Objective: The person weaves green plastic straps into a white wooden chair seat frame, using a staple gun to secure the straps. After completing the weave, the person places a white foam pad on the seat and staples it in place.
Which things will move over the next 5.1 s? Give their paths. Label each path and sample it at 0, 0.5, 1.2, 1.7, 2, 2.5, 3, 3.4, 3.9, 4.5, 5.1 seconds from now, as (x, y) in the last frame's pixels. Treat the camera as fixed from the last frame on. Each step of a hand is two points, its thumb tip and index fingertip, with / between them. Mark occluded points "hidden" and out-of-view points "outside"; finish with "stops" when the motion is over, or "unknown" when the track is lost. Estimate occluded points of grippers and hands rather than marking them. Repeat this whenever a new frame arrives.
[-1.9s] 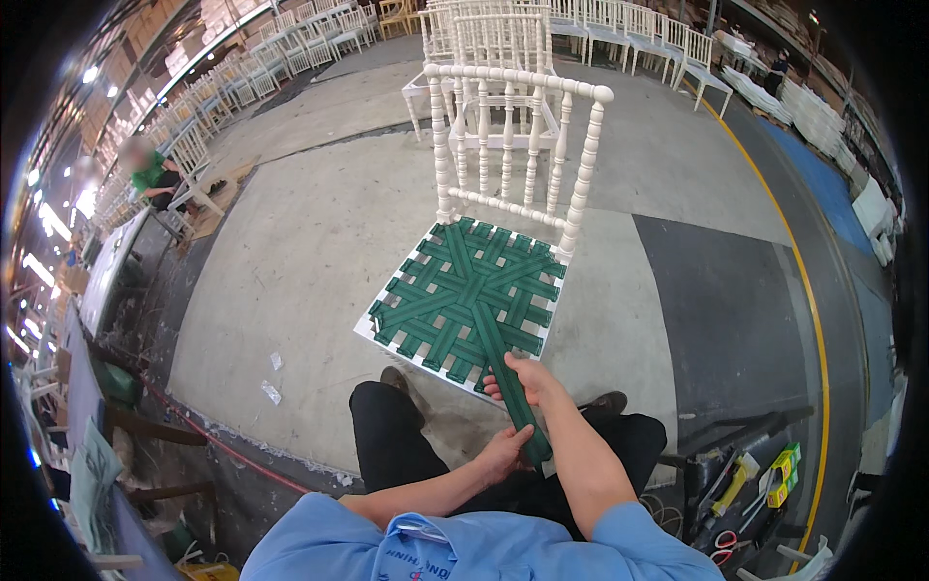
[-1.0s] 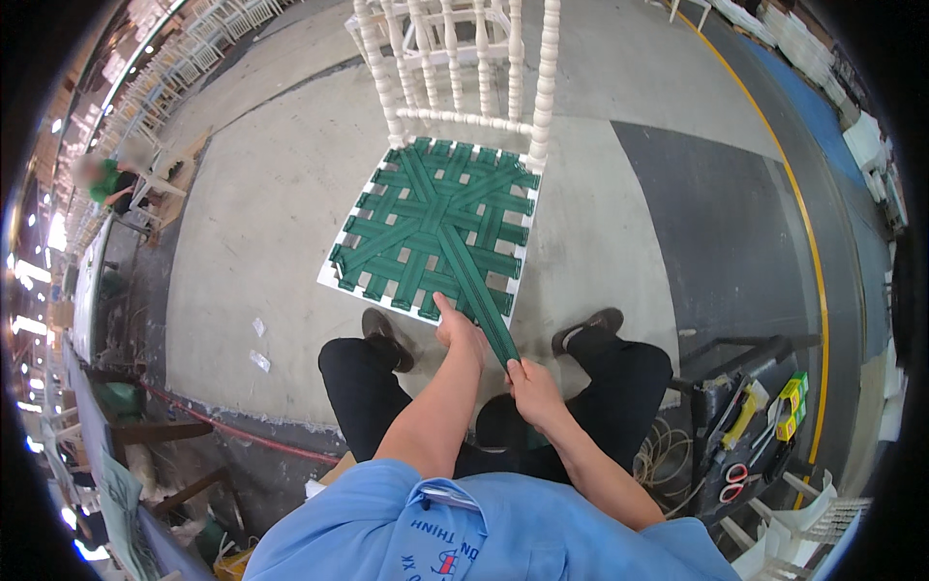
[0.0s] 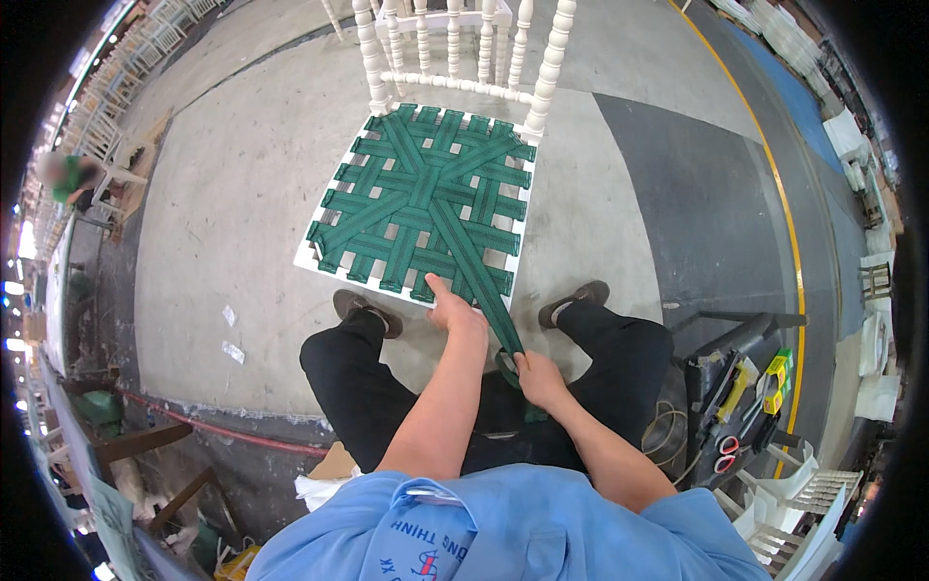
green webbing strap: (498, 317) (499, 321) (485, 323) (483, 328) (484, 332) (484, 331) (504, 316) (509, 317) (509, 318) (506, 316) (465, 294)
yellow pneumatic staple gun: (736, 386) (736, 386) (736, 386) (736, 386) (725, 392) (737, 380) (558, 305) (527, 298) (523, 304) (569, 297) (533, 297)
left hand: (429, 270)/(436, 291) (429, 272)/(436, 291) (505, 331)/(486, 344) (494, 324)/(467, 338) (492, 321)/(462, 337) (497, 334)/(473, 344) (510, 333)/(495, 337) (513, 330)/(501, 330) (514, 332)/(503, 331) (517, 327)/(507, 337) (469, 249)/(484, 263)
right hand: (516, 352)/(520, 367) (512, 353)/(516, 369) (488, 348)/(492, 349) (660, 324)/(661, 318) (722, 386)/(732, 398) (726, 369)/(746, 363) (537, 301)/(545, 298) (499, 295)/(515, 295) (494, 304)/(513, 300) (544, 290)/(554, 291) (504, 291)/(519, 291)

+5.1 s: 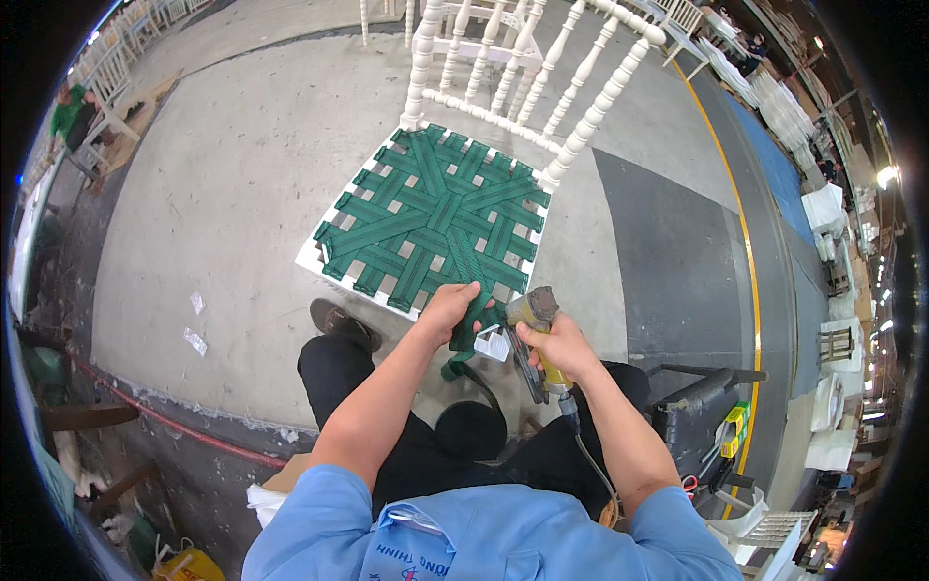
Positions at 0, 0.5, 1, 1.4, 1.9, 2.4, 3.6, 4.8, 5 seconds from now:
green webbing strap: (467, 322) (467, 328) (466, 326) (461, 347) (465, 369) (465, 367) (463, 326) (528, 416) (528, 416)
yellow pneumatic staple gun: (540, 334) (528, 336) (520, 339) (682, 384) (704, 436) stops
red-handled scissors: (694, 482) (694, 482) (694, 482) (694, 482) (694, 482) (696, 490) (539, 321) (696, 492) (698, 493)
left hand: (479, 281)/(489, 295) (476, 280)/(487, 295) (474, 279)/(487, 291) (479, 331)/(471, 333) (479, 339)/(457, 317) (475, 338)/(449, 317) (480, 294)/(485, 310) (408, 289)/(415, 303) (410, 270)/(427, 278)
right hand: (515, 325)/(524, 327) (503, 333)/(518, 334) (499, 340)/(512, 338) (664, 373)/(664, 370) (709, 418)/(698, 420) (689, 482)/(693, 490) (541, 343)/(539, 313) (691, 481)/(697, 485) (669, 378)/(679, 372)

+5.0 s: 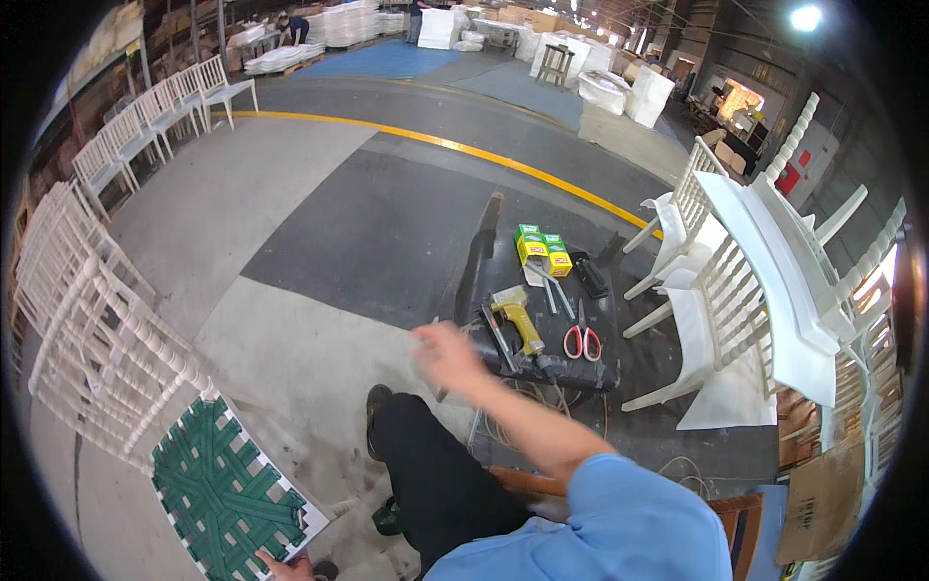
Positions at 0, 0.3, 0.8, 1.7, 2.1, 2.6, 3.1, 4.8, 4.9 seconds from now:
white wooden chair with green woven seat: (200, 453) (216, 452) (225, 462) (237, 470) stops
left hand: (243, 544)/(259, 528) (272, 528)/(287, 511) (328, 541)/(351, 536) (280, 514)/(255, 501) outside outside outside outside outside
right hand: (415, 356)/(417, 338) (291, 438)/(298, 414) (305, 467)/(299, 434) (296, 499)/(269, 477) (287, 482)/(262, 467) (282, 480)/(256, 467) (292, 480)/(268, 464) (303, 487)/(279, 472) (303, 488)/(279, 472)

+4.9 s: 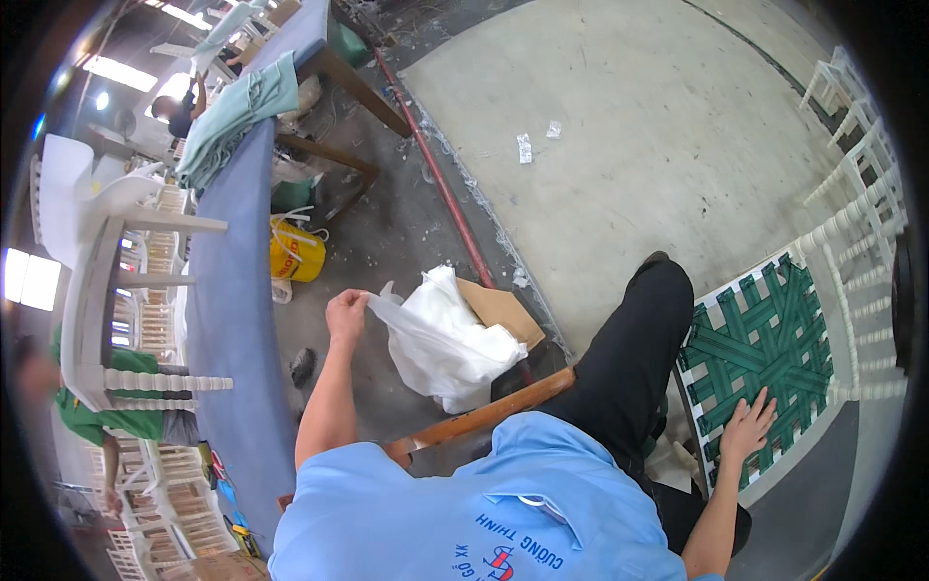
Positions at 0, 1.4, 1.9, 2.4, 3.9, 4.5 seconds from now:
thin white foam sheet: (428, 349) (608, 334) (860, 242) hidden hidden (758, 221)
left hand: (366, 291)/(365, 290) (695, 396)/(723, 392) unknown
right hand: (745, 400)/(766, 386) (658, 405)/(673, 355) (848, 326)/(847, 312) unknown

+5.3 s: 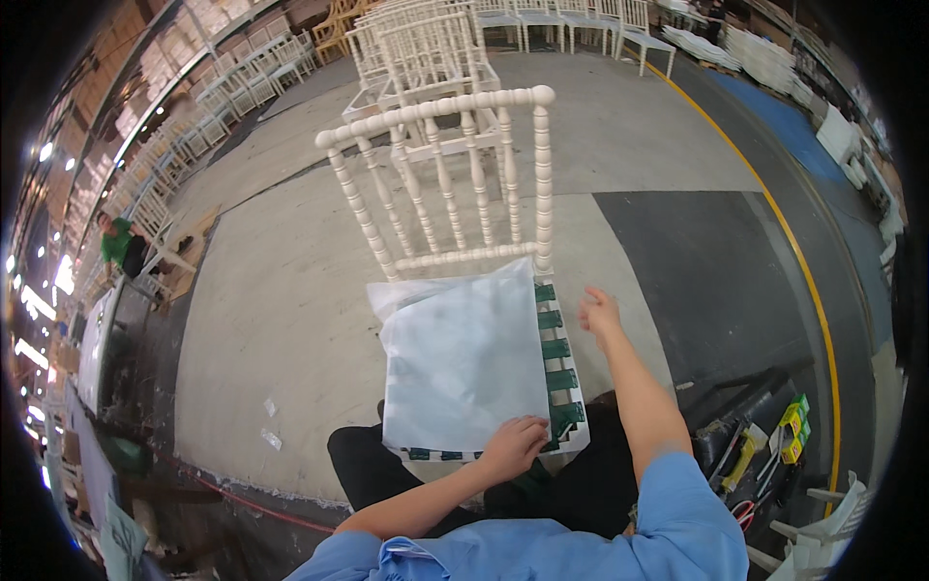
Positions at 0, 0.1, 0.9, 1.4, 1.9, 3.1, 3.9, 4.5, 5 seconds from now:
thin white foam sheet: (462, 360) (468, 358) (478, 368) (475, 369) (477, 371) (430, 374) (419, 279) (472, 340) (478, 368)
left hand: (545, 441)/(544, 435) (559, 436)/(558, 431) (482, 422)/(484, 403) (381, 395)/(376, 400) (386, 394)/(382, 398) (435, 477)/(449, 453) (286, 245)/(290, 235) (365, 417)/(387, 407) (385, 459)/(405, 449)
right hand: (576, 300)/(575, 291) (585, 329)/(582, 327) (578, 406)/(583, 411) (580, 412)/(584, 416) (578, 420)/(583, 427) (511, 390)/(490, 375) (632, 235)/(628, 228) (573, 392)/(567, 386) (571, 429)/(561, 422)

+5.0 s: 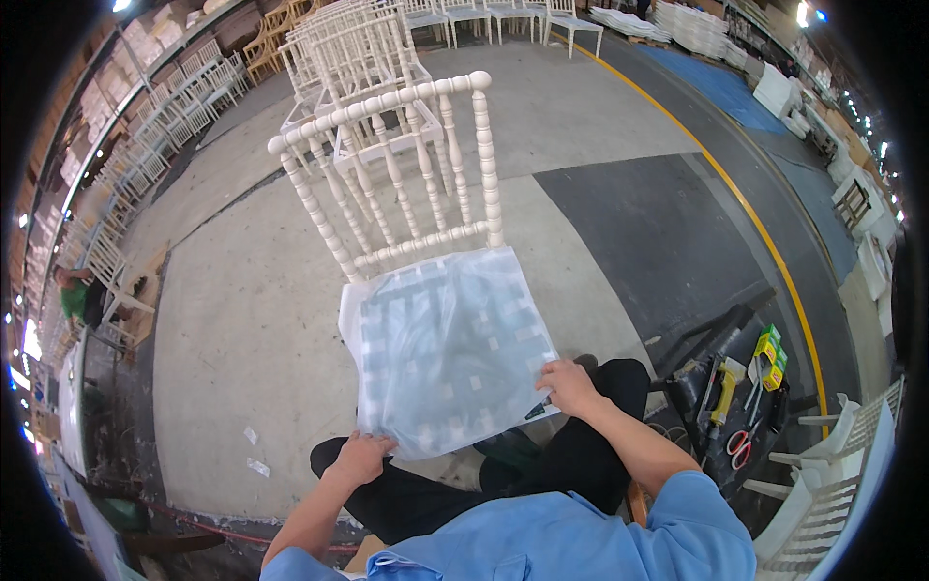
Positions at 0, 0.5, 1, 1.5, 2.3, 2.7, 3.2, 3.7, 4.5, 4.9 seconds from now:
thin white foam sheet: (450, 350) (449, 357) (443, 353) (548, 296) (479, 322) (445, 324) (447, 353) (447, 348) (441, 351) (442, 333)
left hand: (377, 458)/(394, 444) (372, 468)/(390, 455) (360, 445)/(370, 430) (502, 209)/(500, 202) (371, 198)/(372, 186) (327, 315)/(330, 310) (362, 366)/(363, 380) (344, 351)/(337, 357) (375, 384)/(373, 388) (375, 368)/(369, 372)
right hand: (552, 393)/(540, 388) (556, 408)/(546, 402) (555, 390)/(551, 384) (729, 323)/(728, 316) (500, 467)/(491, 455) (411, 437)/(412, 426) (503, 370)/(506, 356) (555, 370)/(565, 363) (549, 374)/(553, 370) (542, 347)/(550, 341)

